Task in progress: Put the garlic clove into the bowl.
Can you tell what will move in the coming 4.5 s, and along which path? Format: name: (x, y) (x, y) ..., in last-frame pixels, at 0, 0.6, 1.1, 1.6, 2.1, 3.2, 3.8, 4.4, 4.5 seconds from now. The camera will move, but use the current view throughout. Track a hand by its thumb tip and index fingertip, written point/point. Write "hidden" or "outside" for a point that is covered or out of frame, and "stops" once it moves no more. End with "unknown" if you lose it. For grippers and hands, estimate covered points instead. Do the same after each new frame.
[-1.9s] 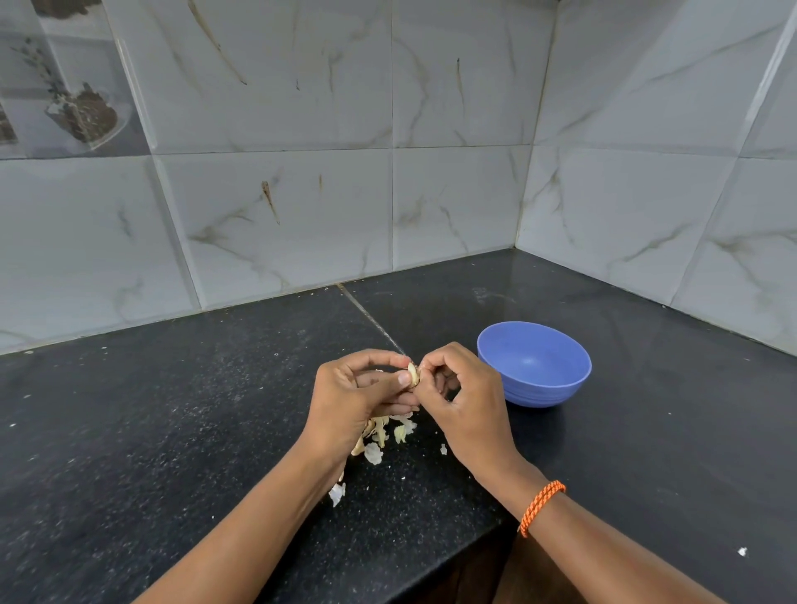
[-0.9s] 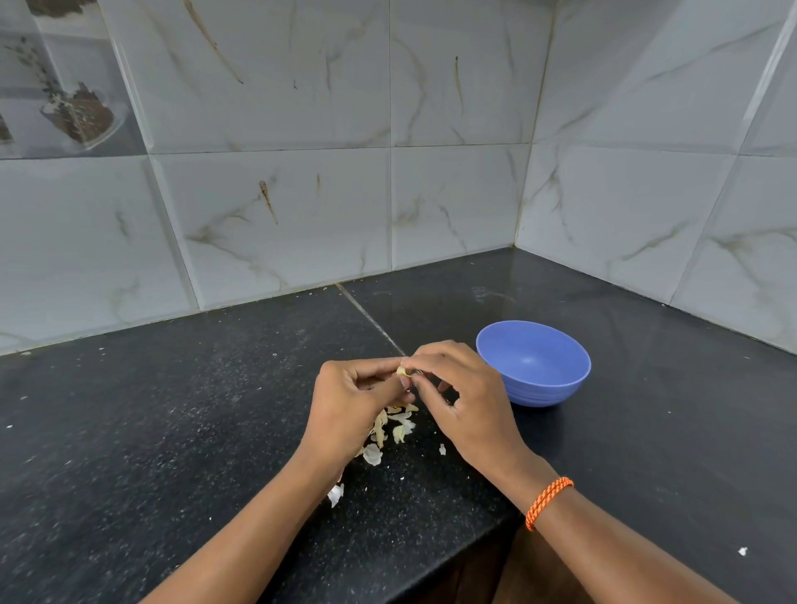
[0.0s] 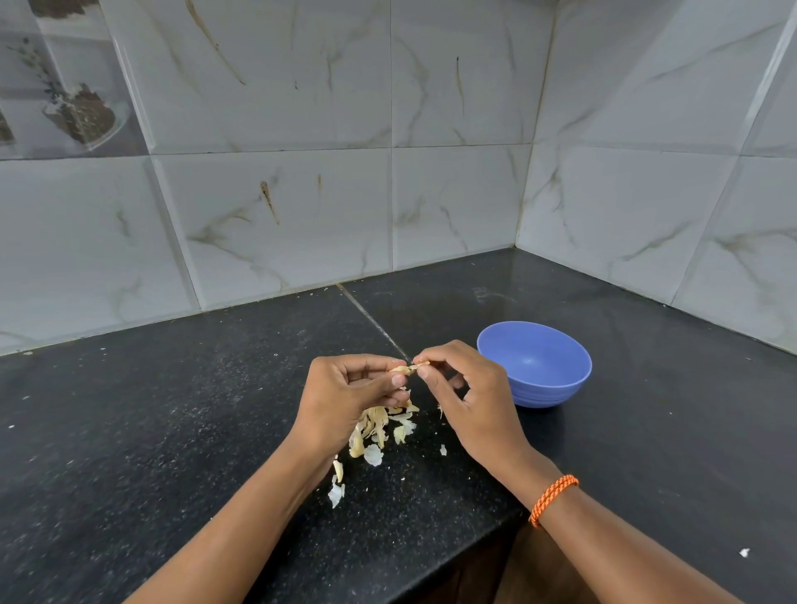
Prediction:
garlic clove: (402, 371) (394, 368) (402, 375) (405, 378) (403, 383) (404, 378) (449, 337) hidden hidden
left hand: (401, 379)/(400, 366) (396, 373)/(395, 360) (408, 382)/(400, 371) (407, 377)/(401, 354) (409, 387)/(403, 351) (405, 382)/(394, 355) (385, 371)/(389, 355) (368, 388)/(377, 385) (362, 399)/(369, 394)
right hand: (426, 365)/(419, 360) (426, 373)/(420, 369) (411, 380)/(410, 353) (417, 376)/(409, 363) (437, 360)/(422, 348) (407, 384)/(405, 352) (457, 334)/(449, 333) (455, 352)/(441, 354) (414, 391)/(404, 393)

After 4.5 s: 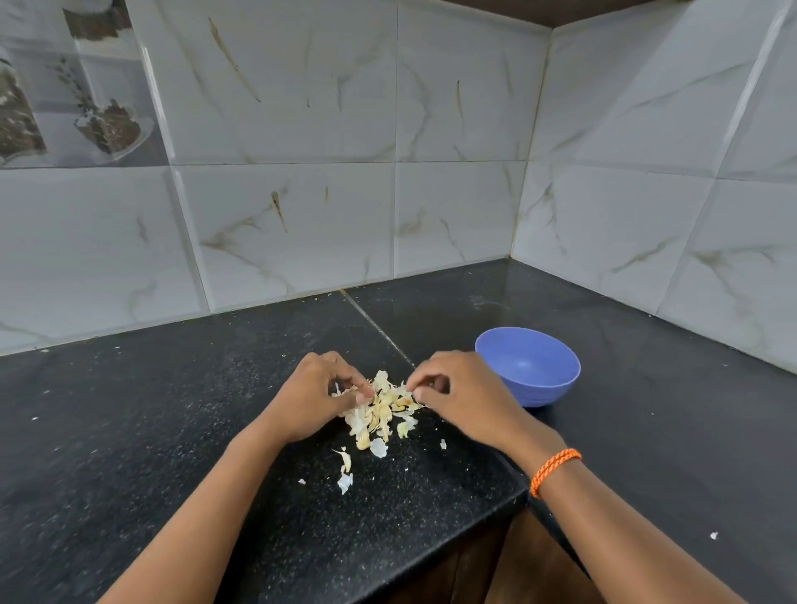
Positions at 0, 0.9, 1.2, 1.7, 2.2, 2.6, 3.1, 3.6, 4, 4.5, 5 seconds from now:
garlic clove: hidden hidden (398, 385) (399, 377) (392, 373) (404, 366) (403, 370) (404, 368) hidden hidden hidden
left hand: (368, 396)/(375, 392) (377, 374)/(388, 374) (397, 383)/(399, 378) (402, 378)/(394, 371) (397, 376)/(392, 368) (385, 376)/(396, 361) (391, 378)/(396, 374) (398, 374)/(402, 362) (394, 381)/(406, 371) (386, 375)/(399, 365) (385, 372)/(397, 362)
right hand: (417, 389)/(407, 390) (389, 391)/(388, 385) (397, 397)/(403, 375) (398, 380)/(396, 367) (395, 379)/(392, 371) (410, 372)/(405, 358) (411, 374)/(401, 357) (414, 375)/(404, 361) (425, 381)/(421, 378) (428, 362)/(421, 370) (416, 385)/(409, 393)

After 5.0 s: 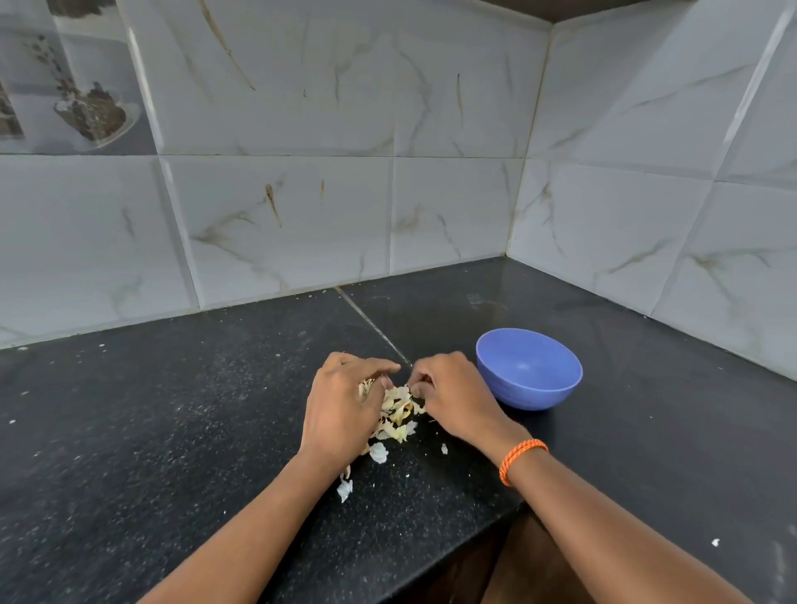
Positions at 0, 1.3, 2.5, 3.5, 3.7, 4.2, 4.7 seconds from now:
left hand: (386, 373)/(399, 364) (409, 378)/(414, 368) (411, 380)/(419, 366) (404, 378)/(403, 368) (409, 384)/(409, 374) (411, 384)/(414, 374) (410, 381)/(411, 380)
right hand: (417, 386)/(410, 394) (424, 379)/(422, 368) (441, 362)/(427, 359) (421, 385)/(425, 384) (422, 387)/(419, 365) stops

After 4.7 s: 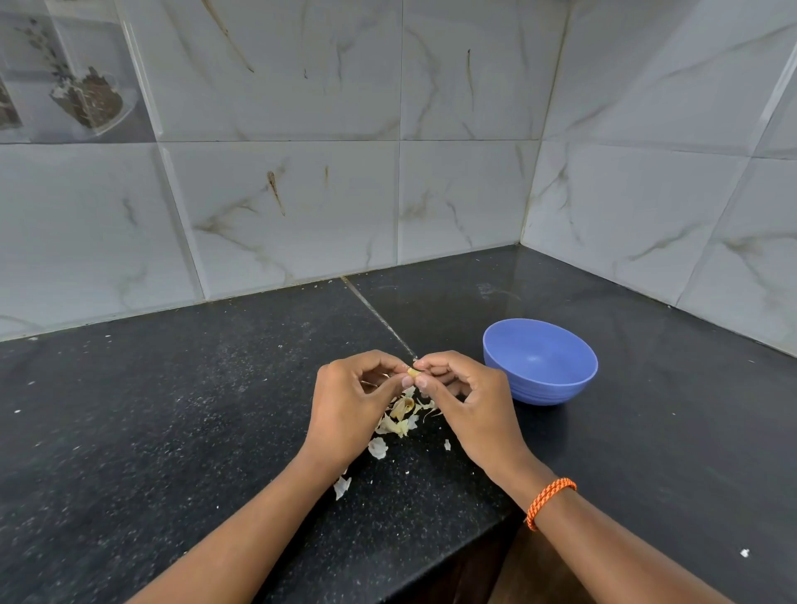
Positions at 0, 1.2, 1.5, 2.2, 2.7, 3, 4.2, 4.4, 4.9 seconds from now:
garlic clove: (413, 374) (437, 371) (429, 387) (420, 378) (414, 370) (409, 369) (421, 369) (422, 372) (411, 367)
left hand: (410, 375)/(411, 374) (399, 372)/(414, 363) (391, 376)/(406, 369) (388, 371)/(402, 358) (408, 376)/(410, 369) (404, 372)/(405, 374) (402, 374)/(397, 375) (404, 374)/(411, 362) (416, 372)/(412, 368)
right hand: (421, 379)/(418, 363) (443, 371)/(436, 364) (428, 384)/(419, 373) (433, 390)/(424, 397) (425, 367)/(418, 353) (419, 373)/(413, 363) (433, 368)/(426, 353) (432, 369)/(420, 358) (421, 376)/(419, 352)

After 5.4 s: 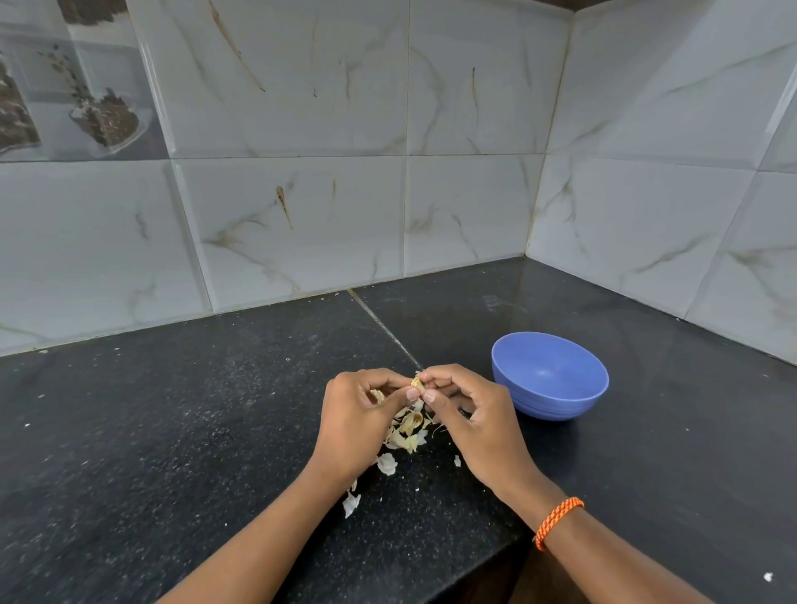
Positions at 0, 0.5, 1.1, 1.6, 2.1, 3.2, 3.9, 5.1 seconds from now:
left hand: (417, 386)/(422, 387) (415, 387)/(420, 390) (409, 385)/(416, 353) (414, 388)/(418, 352) (415, 380)/(415, 378) (407, 385)/(418, 366) (408, 386)/(417, 359) (415, 379)/(418, 386)
right hand: (428, 393)/(420, 376) (433, 390)/(427, 377) (435, 387)/(433, 378) (431, 393)/(423, 383) (434, 388)/(430, 376) (436, 385)/(427, 364) (439, 380)/(434, 361) (427, 386)/(423, 367)

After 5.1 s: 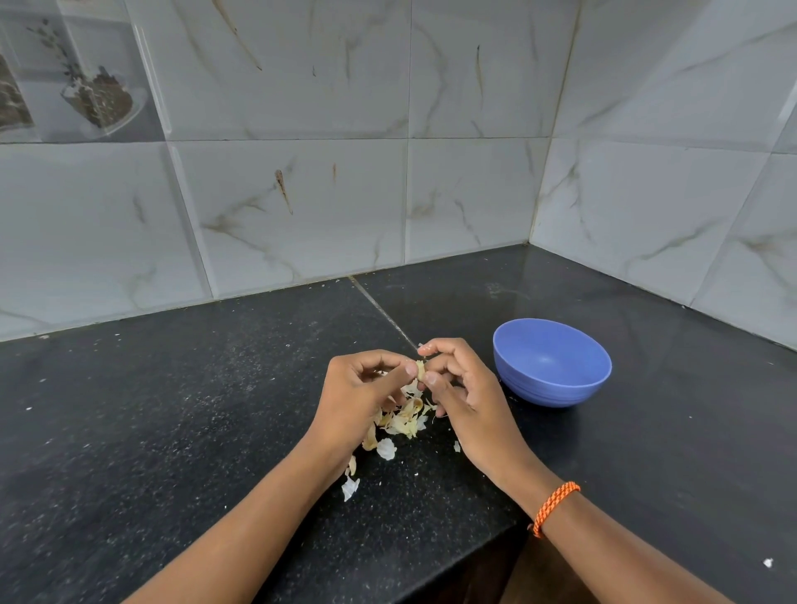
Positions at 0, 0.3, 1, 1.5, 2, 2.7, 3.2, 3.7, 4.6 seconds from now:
garlic clove: (421, 370) (423, 369) (418, 370) (421, 369) (425, 365) (435, 360) (430, 365) (421, 366) (426, 372)
right hand: (427, 372)/(423, 353) (435, 371)/(429, 365) (425, 380)/(421, 360) (428, 375)/(426, 359) (435, 369)/(428, 359) (449, 360)/(435, 345) (440, 367)/(430, 350) (428, 370)/(435, 361) (434, 372)/(428, 377)

